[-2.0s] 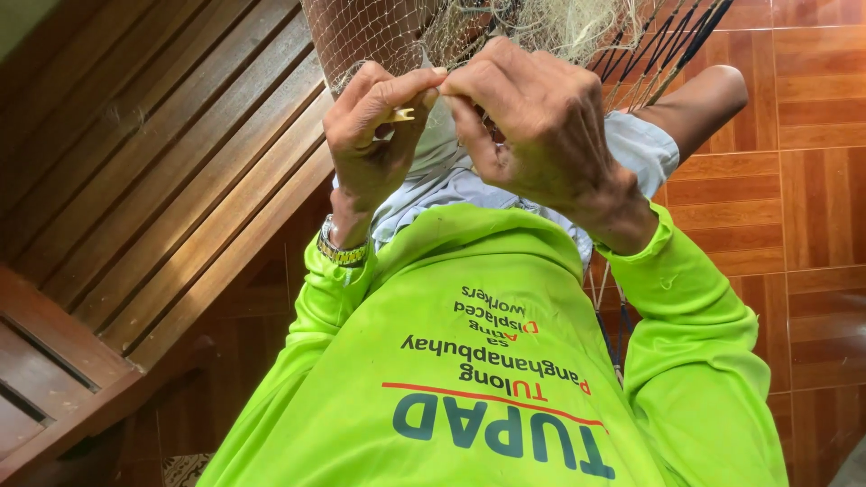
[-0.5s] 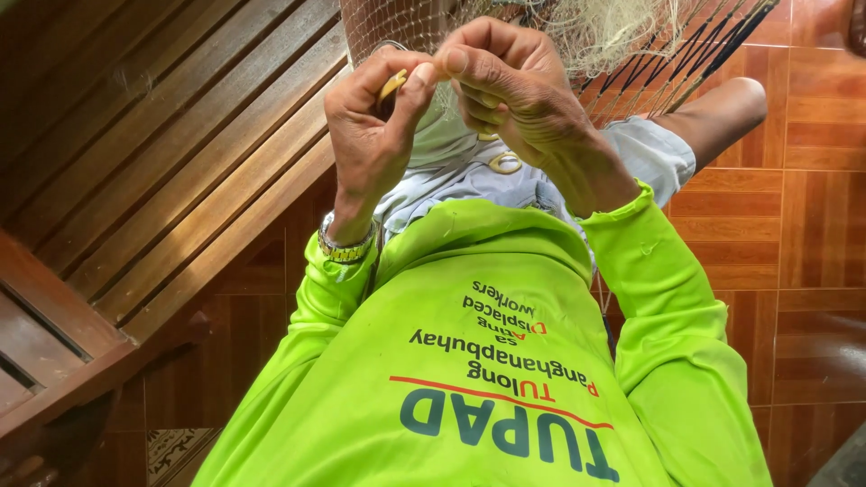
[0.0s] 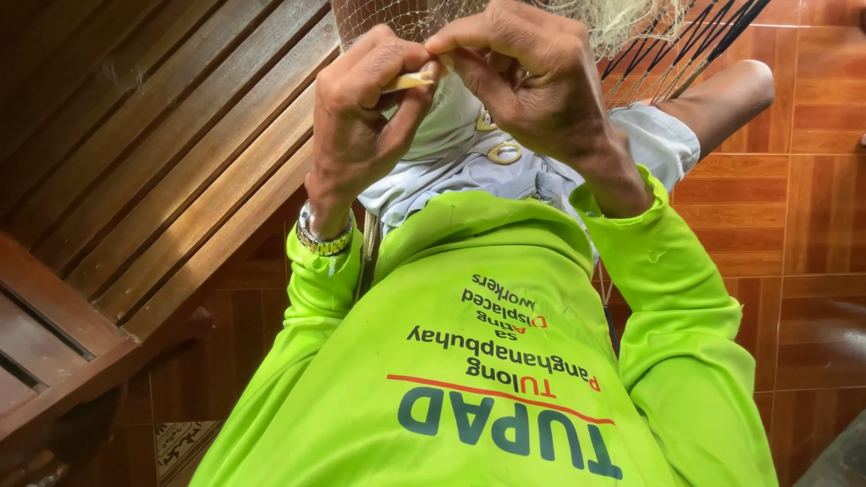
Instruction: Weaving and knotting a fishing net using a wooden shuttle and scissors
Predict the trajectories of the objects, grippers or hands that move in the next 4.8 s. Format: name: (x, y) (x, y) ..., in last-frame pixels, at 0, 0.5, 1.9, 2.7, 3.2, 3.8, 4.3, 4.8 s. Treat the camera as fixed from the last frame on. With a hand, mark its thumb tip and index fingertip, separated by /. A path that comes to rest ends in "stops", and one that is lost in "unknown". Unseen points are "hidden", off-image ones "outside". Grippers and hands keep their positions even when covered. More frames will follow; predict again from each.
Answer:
yellow wooden netting shuttle: (403, 82) (390, 92) (370, 72) (386, 79) (402, 103) (404, 92) (393, 87) (400, 133)
pale nylon fishing net: (474, 16) (461, 24) (448, 19) (453, 24) (456, 23) (478, 22) (470, 21) (476, 34)
left hand: (431, 71)/(437, 73) (423, 69)/(430, 71) (406, 65)/(422, 78) (435, 73)/(435, 86) (441, 87)/(443, 88) (444, 80)/(446, 88) (425, 72)/(426, 46) (427, 112)/(407, 97)
right hand: (442, 47)/(436, 43) (464, 41)/(473, 48) (433, 47)/(450, 67) (454, 61)/(449, 81) (448, 49)/(450, 50) (456, 80)/(460, 66) (468, 49)/(476, 58) (479, 1)/(490, 20)

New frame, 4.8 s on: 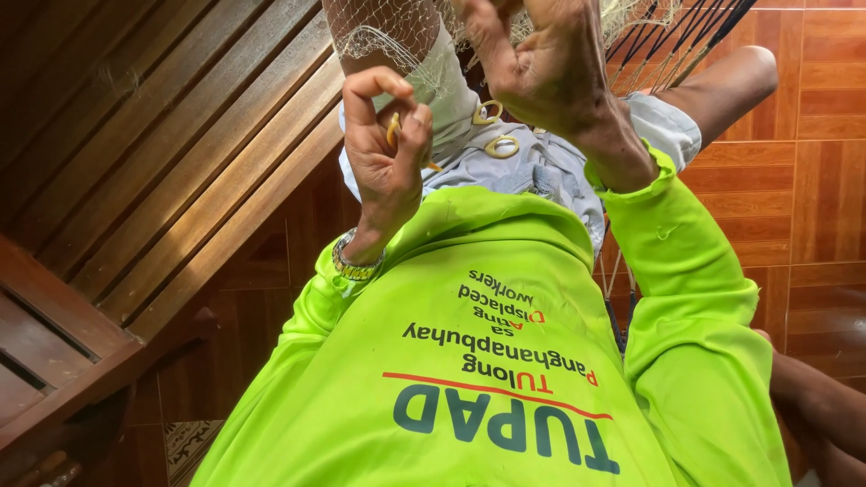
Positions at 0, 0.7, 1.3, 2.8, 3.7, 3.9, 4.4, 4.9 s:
yellow wooden netting shuttle: (395, 131) (445, 112) (539, 108) (606, 72) (561, 23) (563, 26) (548, 29) (608, 20)
pale nylon fishing net: (467, 30) (483, 9) (483, 9) (489, 21) (494, 20) (489, 21) (484, 26) (498, 26)
left hand: (422, 109)/(401, 95) (431, 105)/(472, 94) (385, 87)/(390, 26) (436, 78)/(471, 97) (398, 34)/outside (380, 23)/(407, 16) (399, 40)/(411, 49) (397, 38)/(400, 61)
right hand: outside/(482, 15) (452, 159)/(457, 89) (526, 151)/(540, 97) (573, 103)/(608, 3) (525, 32)/(528, 46) (525, 33)/(528, 47) (518, 40)/(516, 39) (601, 31)/(590, 3)

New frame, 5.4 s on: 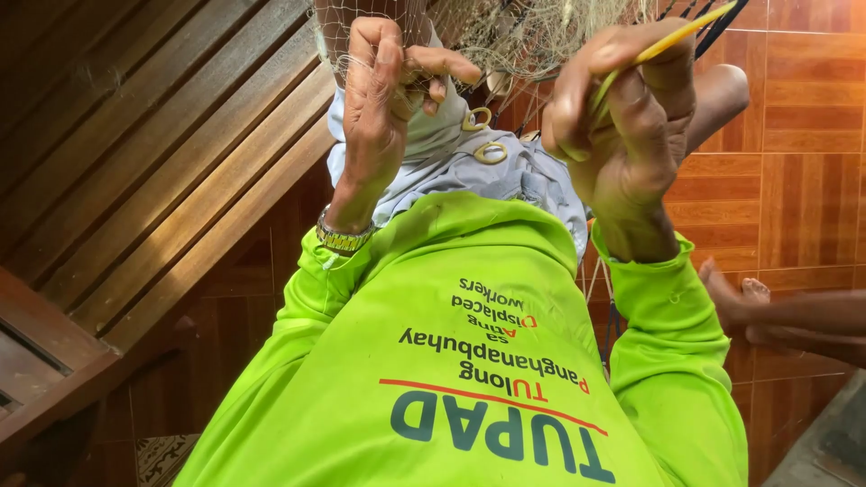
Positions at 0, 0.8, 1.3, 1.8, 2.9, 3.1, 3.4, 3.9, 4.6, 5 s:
yellow wooden netting shuttle: (647, 57) (533, 65) (516, 61) (645, 94) (492, 71) (489, 66) (490, 63) (495, 59) (429, 120) (429, 149)
pale nylon fishing net: (484, 32) (471, 30) (471, 34) (468, 48) (459, 50) (451, 60) (449, 62) (449, 63) (454, 54) (458, 62)
left hand: (389, 46)/(394, 63) (383, 50)/(396, 60) (387, 53)/(388, 70) (383, 52)/(392, 55) (374, 75)/(382, 89) (378, 74)/(386, 86) (375, 74)/(383, 84) (377, 72)/(387, 78) (377, 74)/(398, 84) (379, 82)/(398, 93)
right hand: (625, 74)/(605, 67) (532, 65)/(522, 58) (550, 52)/(526, 51) (615, 99)/(600, 86) (514, 56)/(494, 63) (535, 51)/(499, 57) (539, 57)/(502, 55) (554, 59)/(503, 46) (424, 110)/(417, 101) (408, 161)/(401, 159)

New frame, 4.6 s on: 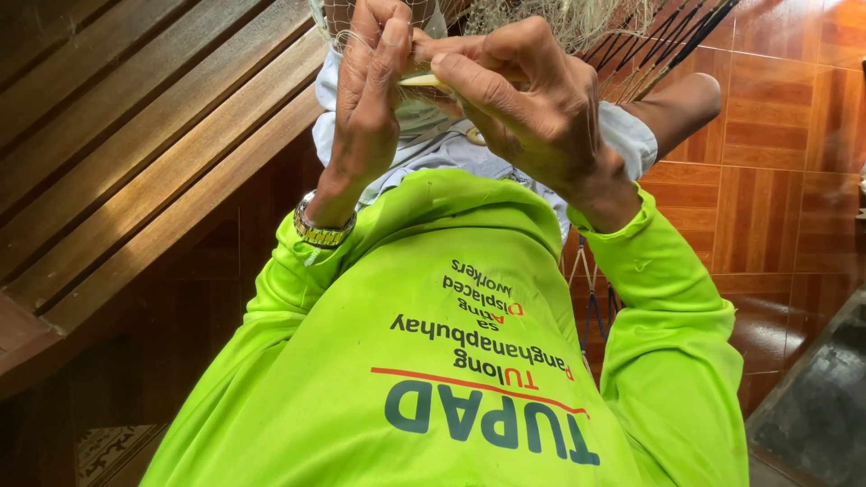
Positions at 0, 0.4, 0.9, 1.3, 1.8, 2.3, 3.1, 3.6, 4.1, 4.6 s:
yellow wooden netting shuttle: (449, 81) (452, 109) (393, 214) (363, 204) (459, 80) (495, 33) (484, 28) (451, 82) (530, 89) (624, 103)
pale nylon fishing net: (480, 14) (487, 19) (502, 31) (503, 26) (453, 8) (463, 18) (462, 20) (466, 12) (475, 22) (493, 28)
left hand: (399, 27)/(417, 42) (405, 32)/(419, 50) (409, 24)/(409, 48) (436, 71)/(395, 53) (420, 24)/(424, 44) (420, 27)/(418, 40) (418, 24)/(421, 42) (426, 32)/(426, 54) (448, 77)/(420, 56) (438, 35)/(429, 49)
right hand: (444, 71)/(440, 58) (426, 122)/(423, 116) (391, 237)/(373, 238) (376, 206)/(345, 200) (453, 74)/(438, 69) (491, 25)/(441, 23) (497, 13)/(478, 20) (437, 78)/(432, 43) (531, 85)/(506, 58) (682, 123)/(631, 93)

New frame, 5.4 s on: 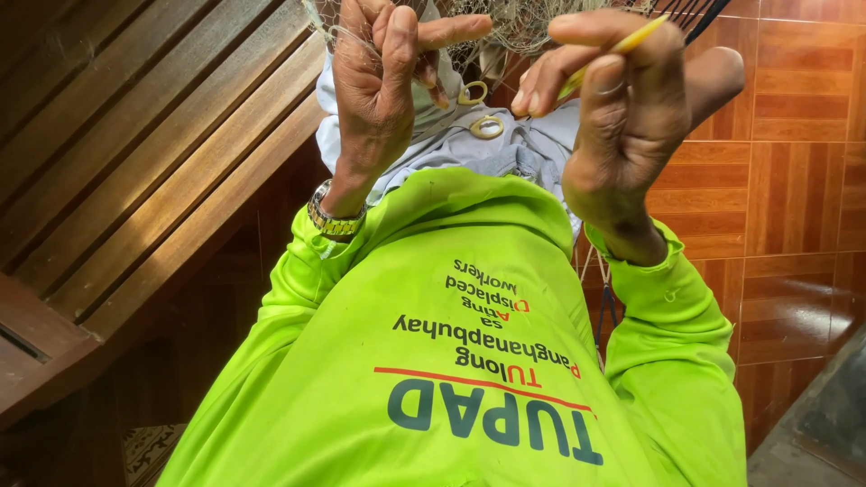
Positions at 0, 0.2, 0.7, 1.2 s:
yellow wooden netting shuttle: (606, 57) (594, 69) (568, 89) (582, 88)
left hand: (401, 12)/(395, 40) (404, 14)/(408, 46) (405, 19)/(386, 46) (447, 39)/(397, 54)
right hand: (612, 63)/(574, 37) (594, 81)/(564, 57) (569, 102)/(540, 77) (576, 103)/(540, 70)

